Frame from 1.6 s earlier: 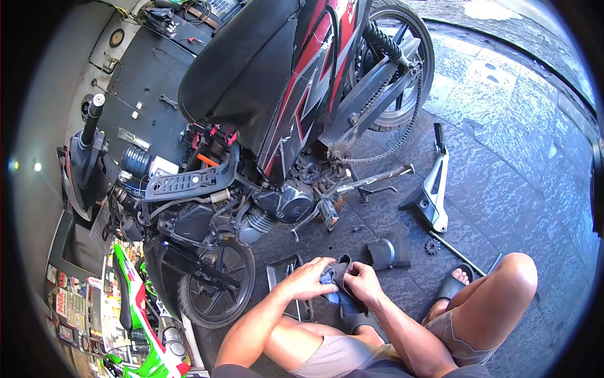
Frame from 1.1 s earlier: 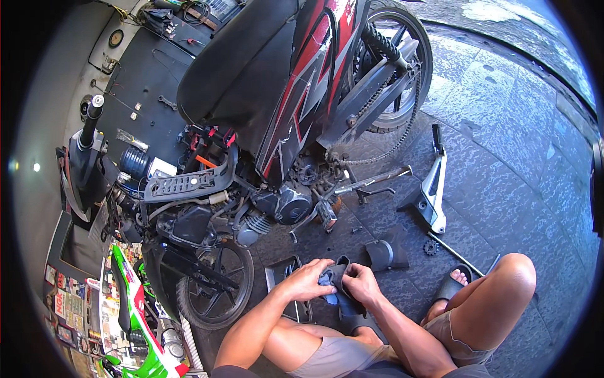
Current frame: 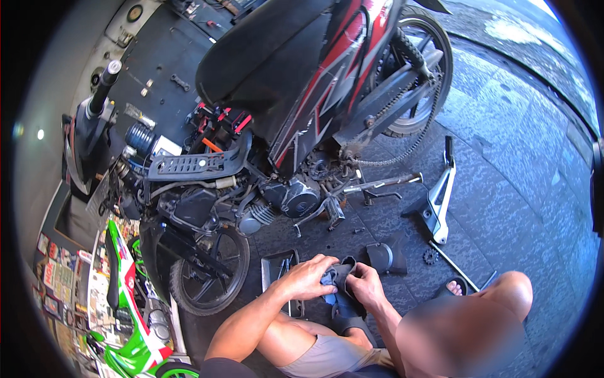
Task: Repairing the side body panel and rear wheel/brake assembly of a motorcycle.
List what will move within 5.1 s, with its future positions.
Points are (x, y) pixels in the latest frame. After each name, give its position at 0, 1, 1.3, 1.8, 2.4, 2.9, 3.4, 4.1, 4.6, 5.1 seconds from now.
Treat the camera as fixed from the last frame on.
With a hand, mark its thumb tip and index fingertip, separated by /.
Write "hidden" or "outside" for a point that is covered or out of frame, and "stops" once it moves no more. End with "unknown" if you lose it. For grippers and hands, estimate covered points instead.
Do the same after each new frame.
dark grey-blue rag: (341, 283) (357, 302) hidden hidden hidden (344, 278) (361, 278) (355, 248) (345, 257) (338, 254)
left hand: (333, 290)/(335, 260) (338, 316)/(339, 291) (330, 303)/(334, 281) (327, 285)/(334, 266) (327, 290)/(335, 269) (338, 296)/(340, 270) (359, 290)/(350, 261) (348, 262)/(345, 241) (344, 263)/(338, 241) (333, 261)/(334, 242)
right hand: (347, 276)/(344, 275) (372, 307)/(372, 293) (362, 294)/(362, 278) (398, 294)/(397, 286) (374, 291)/(379, 278) (350, 282)/(358, 275) (364, 274)/(365, 262) (364, 279)/(359, 244) (355, 272)/(352, 243) (343, 275)/(346, 241)

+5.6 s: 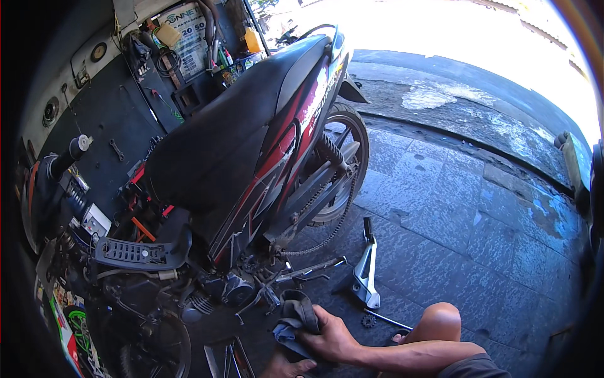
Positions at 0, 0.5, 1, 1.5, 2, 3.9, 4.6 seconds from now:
dark grey-blue rag: (294, 326) (297, 332) (311, 314) (295, 323) (312, 347) (292, 321) (321, 333)
left hand: (312, 359)/(312, 341) (302, 363)/(302, 344) (289, 353)/(291, 337) (281, 339)/(295, 323) (296, 358)/(303, 346) (253, 325)/(252, 311) (271, 337)/(265, 324)
right hand: (296, 333)/(296, 315) (299, 331)/(298, 314) (319, 305)/(315, 284) (311, 324)/(305, 304) (329, 348)/(307, 332) (341, 297)/(341, 282) (360, 287)/(360, 290)

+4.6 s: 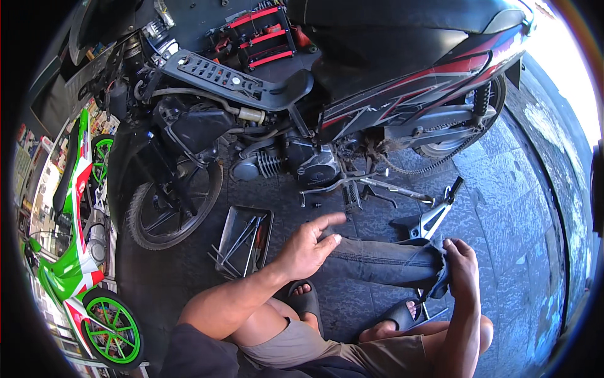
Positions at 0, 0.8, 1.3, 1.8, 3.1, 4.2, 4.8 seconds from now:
dark grey-blue rag: (387, 263) (327, 271) (309, 261) (308, 252) (284, 86) hidden hidden
left hand: (337, 240)/(338, 221) (317, 254)/(316, 243) (299, 258)/(297, 249) (308, 259)/(302, 242) (293, 64)/(270, 63) (377, 366)/(378, 359) (357, 369)/(346, 367)
right hand: (446, 241)/(439, 243) (376, 272)/(383, 262) (340, 265)/(344, 259) (321, 269)/(308, 263) (349, 302)/(348, 298) (337, 312)/(338, 307) (331, 314)/(333, 309)

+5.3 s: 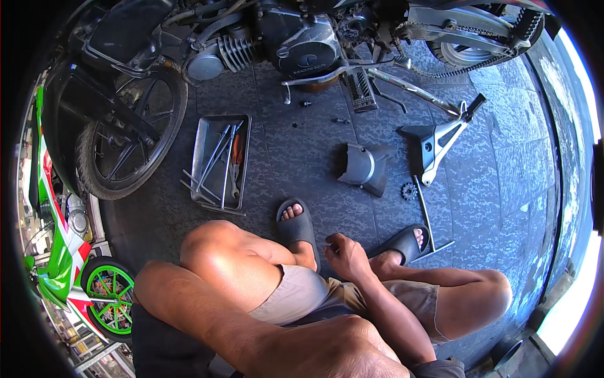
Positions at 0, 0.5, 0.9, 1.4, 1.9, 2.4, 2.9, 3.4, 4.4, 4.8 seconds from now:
left hand: outside (396, 366)/(375, 360) (383, 349)/(376, 333) (370, 339)/(372, 323) (366, 337)/(370, 319) (364, 330)/(367, 313) (358, 325)/(360, 312) (356, 324)/(356, 313) (362, 325)/(354, 308) (361, 322)/(355, 305)

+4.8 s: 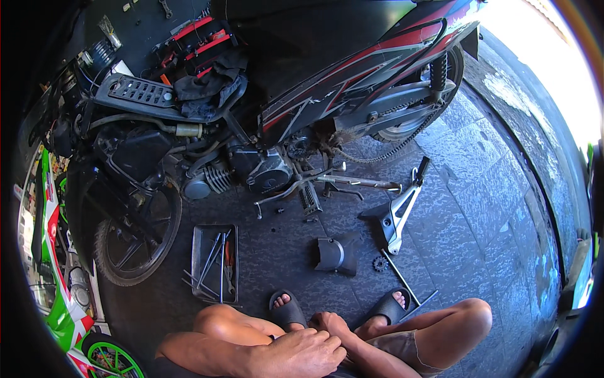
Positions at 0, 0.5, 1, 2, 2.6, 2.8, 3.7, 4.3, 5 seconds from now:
T-handle socket wrench: (400, 278) (400, 278) (400, 278) (400, 278) (409, 277) (404, 275) (304, 269) (209, 257) (207, 259)
left hand: (339, 365)/(333, 354) (334, 366)/(331, 355) (334, 369)/(332, 357) (332, 366)/(327, 357) (335, 360)/(329, 355) (316, 362)/(315, 351) (300, 278)/(296, 266) (220, 272)/(214, 269) (296, 315)/(299, 310)
right hand: (311, 323)/(315, 324) (311, 323)/(315, 324) (311, 323)/(316, 324) (310, 320)/(318, 321) (394, 269)/(398, 269) (405, 273)/(408, 271) (304, 280)/(299, 264) (337, 306)/(340, 300) (369, 270)/(372, 266)

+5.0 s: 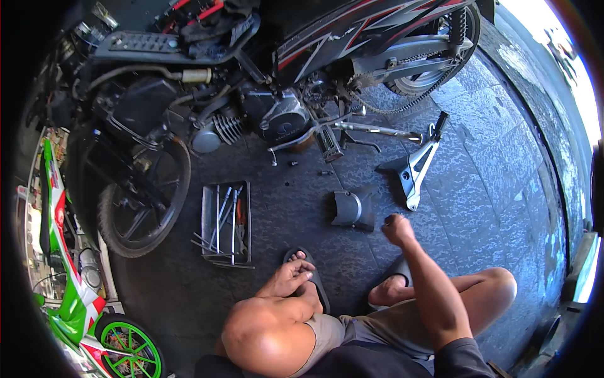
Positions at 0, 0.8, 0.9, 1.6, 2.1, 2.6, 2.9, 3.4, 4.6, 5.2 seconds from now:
small dark sprocket: (390, 221) (390, 221) (390, 221) (390, 221) (395, 220) (370, 220) (289, 182) (276, 162) (386, 208) (390, 210)
left hand: (312, 274)/(315, 268) (303, 250)/(306, 252) (293, 253)/(294, 255) (370, 336)/(377, 316) (368, 315)/(374, 292) (374, 316)/(371, 300) (383, 318)/(376, 301) (385, 312)/(374, 299) (288, 181)/(291, 187) (273, 157)/(273, 169)
right hand: (386, 227)/(388, 223) (389, 231)/(391, 227) (388, 229)/(390, 227) (393, 231)/(405, 222) (390, 229)/(402, 214) (368, 214)/(373, 215) (277, 186)/(297, 176) (263, 168)/(285, 163) (373, 205)/(387, 208) (376, 205)/(387, 210)

